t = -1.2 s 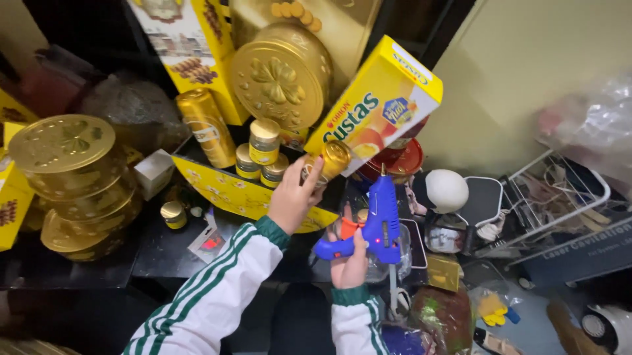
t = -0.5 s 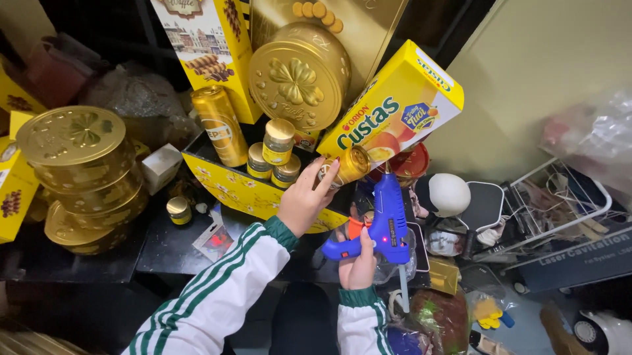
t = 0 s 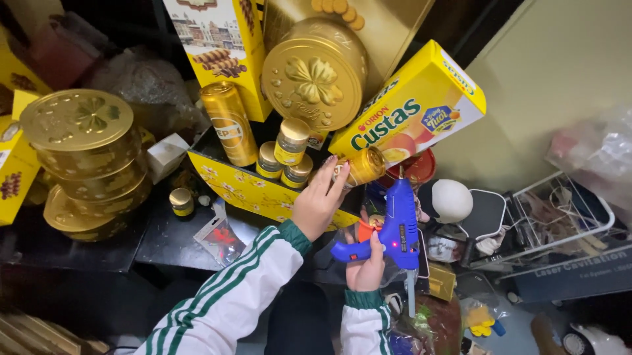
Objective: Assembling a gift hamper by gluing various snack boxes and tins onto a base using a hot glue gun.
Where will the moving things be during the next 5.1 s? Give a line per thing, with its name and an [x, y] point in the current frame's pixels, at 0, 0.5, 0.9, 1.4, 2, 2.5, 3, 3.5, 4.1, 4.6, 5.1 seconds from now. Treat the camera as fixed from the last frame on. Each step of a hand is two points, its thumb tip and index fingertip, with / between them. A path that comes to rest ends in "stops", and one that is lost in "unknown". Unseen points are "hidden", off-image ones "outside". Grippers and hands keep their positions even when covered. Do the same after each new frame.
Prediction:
gold Pepsi can: [357, 170] [353, 168] [352, 171] [351, 170] [356, 167] [356, 166] [356, 166] [356, 164] [357, 164] [343, 163] [297, 174]
blue hot glue gun: [397, 229] [397, 226] [398, 226] [396, 226] [410, 237] [414, 243] [423, 253] [426, 255] [433, 262] [431, 255] [396, 295]
left hand: [346, 185]/[349, 165] [333, 180]/[349, 167] [335, 181]/[353, 170] [341, 181]/[350, 168] [342, 182]/[352, 166] [343, 182]/[352, 165] [340, 182]/[351, 164] [339, 184]/[351, 163] [341, 184]/[350, 159] [347, 187]/[327, 147] [305, 187]/[276, 165]
right hand: [377, 228]/[379, 215] [376, 229]/[372, 218] [377, 229]/[373, 216] [373, 228]/[371, 214] [387, 240]/[386, 221] [391, 248]/[395, 231] [400, 257]/[399, 242] [401, 261]/[402, 247] [409, 271]/[411, 264] [412, 267]/[427, 255] [371, 305]/[370, 294]

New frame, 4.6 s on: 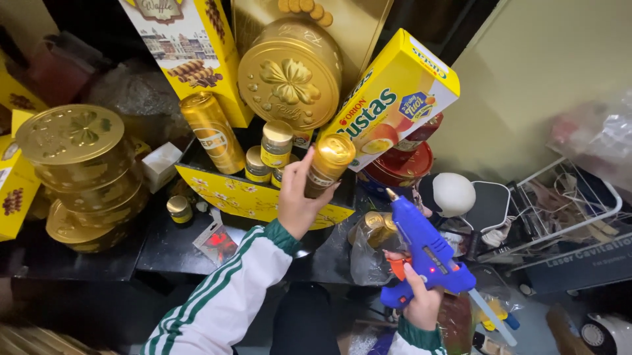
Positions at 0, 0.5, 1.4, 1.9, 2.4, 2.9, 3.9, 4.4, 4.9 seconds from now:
gold Pepsi can: [329, 165] [277, 178] [279, 186] [278, 185] [280, 187] [269, 186] [342, 162] [348, 164] [349, 167]
blue hot glue gun: [426, 252] [389, 295] [385, 291] [384, 291] [397, 286] [382, 184] [385, 207] stops
yellow gift hamper with snack boxes and tins: [289, 129] [289, 129] [289, 129] [289, 129] [289, 129] [276, 130] [282, 130] stops
left hand: [335, 188]/[311, 149] [285, 191]/[258, 170] [283, 197]/[261, 178] [282, 196]/[260, 178] [283, 198]/[263, 181] [280, 193]/[248, 177] [339, 184]/[334, 141] [339, 187]/[341, 150] [337, 188]/[344, 153]
right hand: [406, 266]/[422, 253] [364, 306]/[363, 295] [361, 299]/[355, 295] [360, 299]/[356, 297] [375, 299]/[366, 287] [376, 192]/[369, 183] [373, 209]/[370, 207] [371, 214]/[370, 208] [373, 211]/[371, 202]

